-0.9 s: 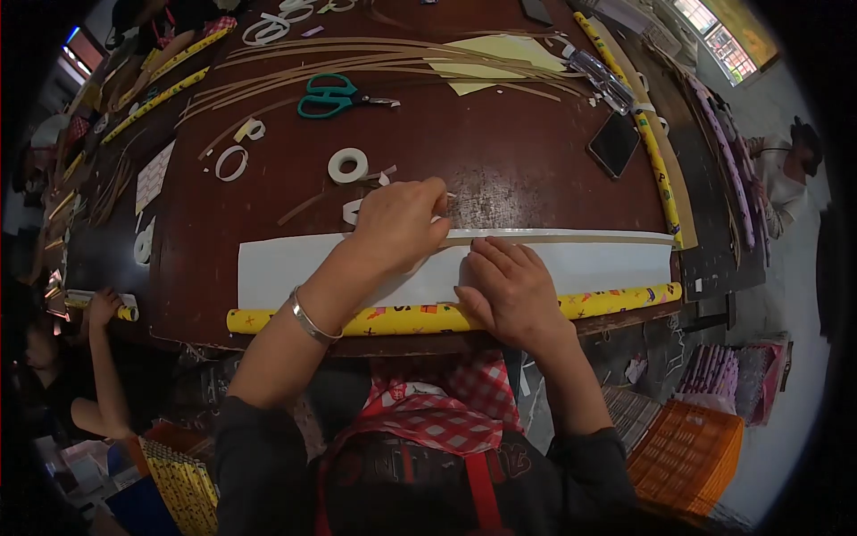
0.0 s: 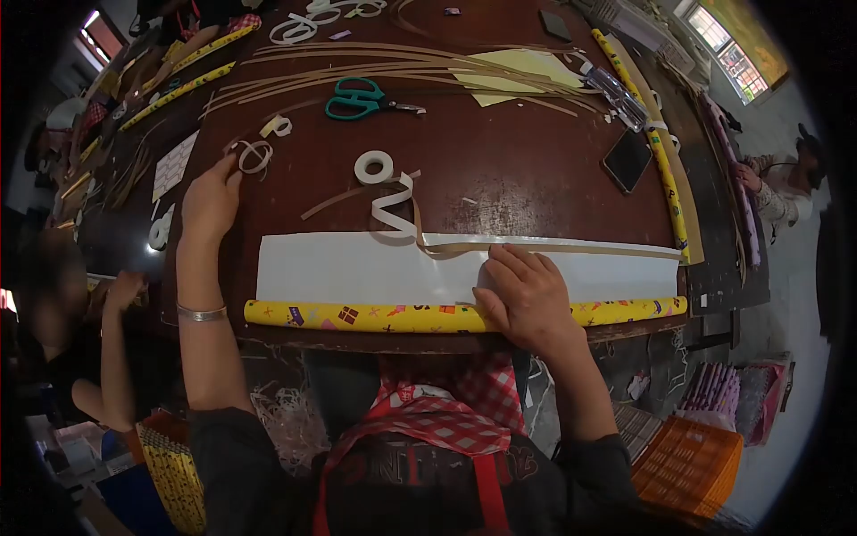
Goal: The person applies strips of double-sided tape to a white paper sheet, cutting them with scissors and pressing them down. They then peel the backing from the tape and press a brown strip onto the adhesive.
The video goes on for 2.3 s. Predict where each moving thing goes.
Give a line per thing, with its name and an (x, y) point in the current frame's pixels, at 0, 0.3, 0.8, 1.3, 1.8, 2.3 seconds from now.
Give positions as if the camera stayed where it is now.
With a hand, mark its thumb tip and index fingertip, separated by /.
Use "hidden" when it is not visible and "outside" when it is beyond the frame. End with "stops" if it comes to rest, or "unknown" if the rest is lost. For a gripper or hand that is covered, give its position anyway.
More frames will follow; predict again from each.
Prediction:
spiral white tape backing strip: (391, 212) (391, 212) (403, 229) (406, 228) (379, 204) (358, 208)
left hand: (236, 167)/(231, 159) (363, 202)/(371, 186) (401, 209)/(410, 198) (408, 191)/(410, 191) (433, 265)/(428, 245) (401, 255)/(397, 243)

